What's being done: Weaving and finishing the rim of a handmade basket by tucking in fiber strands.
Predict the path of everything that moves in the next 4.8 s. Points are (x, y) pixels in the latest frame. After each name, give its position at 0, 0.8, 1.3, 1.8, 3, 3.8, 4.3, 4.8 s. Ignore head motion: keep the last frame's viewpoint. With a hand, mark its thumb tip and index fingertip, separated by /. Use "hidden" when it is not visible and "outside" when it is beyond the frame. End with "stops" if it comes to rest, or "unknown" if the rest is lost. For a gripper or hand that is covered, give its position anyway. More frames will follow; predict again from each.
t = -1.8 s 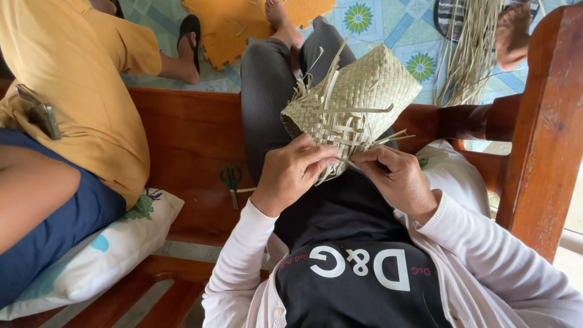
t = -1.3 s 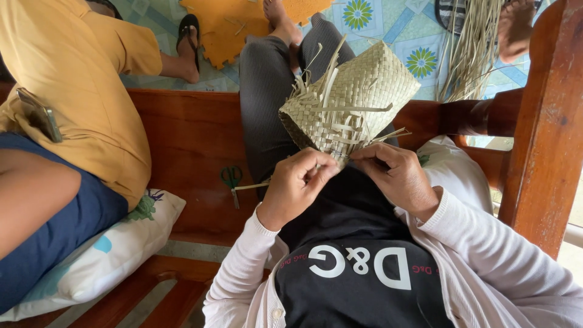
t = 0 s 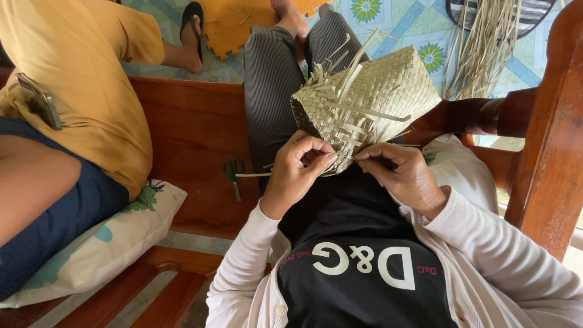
left hand: (334, 156)/(331, 153) (337, 156)/(335, 152) (340, 156)/(334, 148) (349, 156)/(341, 154) (329, 141)/(320, 130) (328, 146)/(301, 111) (320, 133)/(322, 156) (337, 142)/(336, 144)
right hand: (361, 158)/(358, 155) (360, 159)/(356, 155) (359, 158)/(357, 157) (360, 156)/(358, 155) (402, 168)/(398, 168) (396, 143)/(391, 143) (371, 154)/(358, 147) (368, 155)/(357, 153)

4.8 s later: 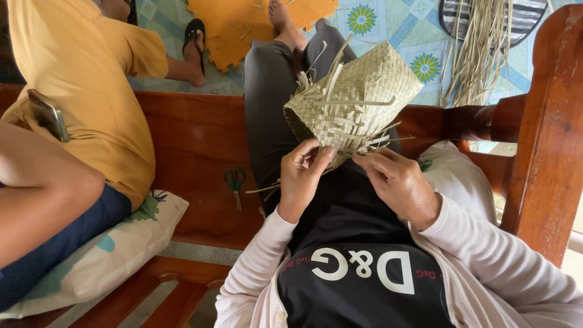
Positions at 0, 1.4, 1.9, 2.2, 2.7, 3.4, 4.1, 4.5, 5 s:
left hand: (333, 150)/(332, 151) (331, 161)/(330, 170) (331, 159)/(334, 167) (336, 163)/(341, 166) (334, 161)/(340, 159) (335, 155)/(342, 157) (335, 157)/(340, 157) (339, 158)/(344, 158) (336, 159)/(341, 162)

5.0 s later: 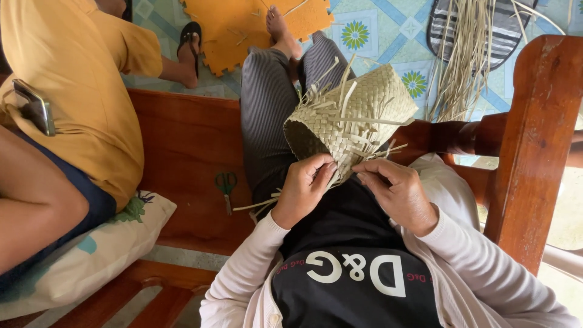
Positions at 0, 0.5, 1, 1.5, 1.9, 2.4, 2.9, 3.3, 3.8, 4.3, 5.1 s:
woven straw basket: (349, 118) (352, 113) (348, 111) (349, 112) (347, 113) (346, 113) (349, 113) (346, 112) (346, 111) (341, 108) (327, 114)
left hand: (333, 164)/(338, 168) (330, 156)/(337, 150) (329, 168)/(334, 169) (322, 163)/(321, 159) (324, 160)/(325, 155) (333, 150)/(319, 162) (333, 164)/(323, 159) (327, 162)/(323, 167) (326, 147)/(325, 148) (333, 147)/(321, 142) (307, 137)/(302, 133)
right hand: (358, 171)/(355, 168) (363, 159)/(364, 158) (355, 159)/(356, 158) (352, 162)/(353, 161) (350, 164)/(352, 162) (350, 164)/(350, 161) (346, 167)/(347, 164) (345, 168)/(339, 163) (349, 163)/(339, 154) (348, 157)/(346, 151) (372, 183)/(346, 169)

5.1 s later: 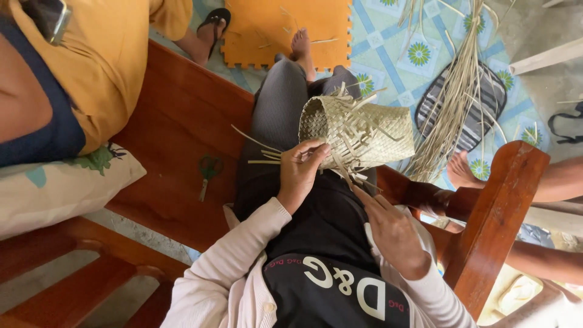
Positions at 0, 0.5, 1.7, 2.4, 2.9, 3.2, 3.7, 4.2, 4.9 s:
woven straw basket: (355, 133) (354, 133) (358, 142) (366, 145) (367, 143) (365, 142) (368, 137) (373, 133) (377, 133)
left hand: (330, 147)/(325, 142) (326, 150)/(326, 141) (333, 155)/(335, 149) (343, 167)/(345, 161) (346, 166)/(345, 161) (345, 164)/(345, 161) (338, 162)/(343, 143) (345, 158)/(347, 154) (346, 163)/(340, 153)
right hand: (373, 207)/(354, 187) (389, 230)/(364, 207) (377, 232)/(375, 210) (348, 180)/(357, 180) (349, 183)/(354, 184) (344, 183)/(353, 183) (355, 188)/(357, 190) (375, 185)/(365, 181) (368, 178)/(365, 174)

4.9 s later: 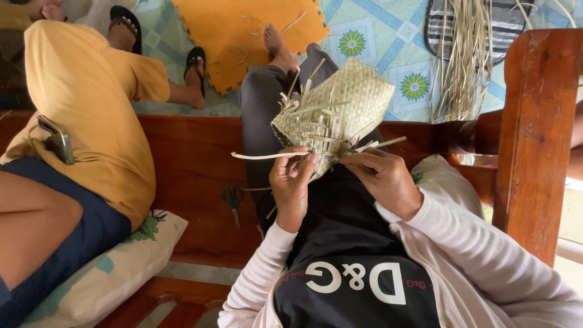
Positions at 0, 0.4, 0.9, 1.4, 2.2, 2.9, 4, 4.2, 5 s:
woven straw basket: (334, 112) (338, 114) (340, 118) (338, 118) (340, 122) (342, 123) (342, 120) (342, 121) (334, 119)
left hand: (317, 155)/(308, 149) (315, 159)/(312, 149) (319, 163)/(325, 160) (323, 178)/(322, 175) (316, 175)/(315, 174) (320, 172)/(318, 173) (336, 173)/(328, 173) (330, 172)/(301, 154) (337, 174)/(320, 159)
right hand: (347, 160)/(341, 157) (345, 161)/(340, 158) (345, 164)/(344, 162) (343, 166)/(342, 163) (340, 173)/(338, 170) (342, 171)/(339, 170) (343, 173)/(341, 171) (342, 173)/(339, 170) (346, 174)/(337, 162)

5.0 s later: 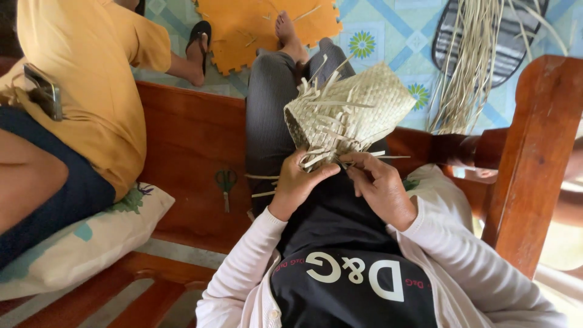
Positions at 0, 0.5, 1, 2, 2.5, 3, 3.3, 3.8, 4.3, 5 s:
small metal weaving tool: hidden hidden hidden (349, 148) (352, 148) (397, 125) (355, 149) (351, 147) (407, 143) (393, 117)
left hand: (344, 167)/(328, 151) (319, 150)/(315, 148) (319, 145)/(315, 141) (338, 156)/(327, 147) (324, 153)/(327, 162) (324, 149)/(324, 168) (331, 152)/(331, 171) (343, 168)/(331, 170) (335, 162)/(330, 164) (301, 149)/(316, 174)
right hand: (350, 169)/(343, 156) (351, 167)/(325, 152) (401, 181)/(362, 168) (345, 163)/(360, 167) (354, 150)/(355, 148) (394, 123)/(390, 115) (356, 153)/(358, 149) (352, 162)/(360, 159) (399, 159)/(377, 160) (391, 129)/(380, 115)

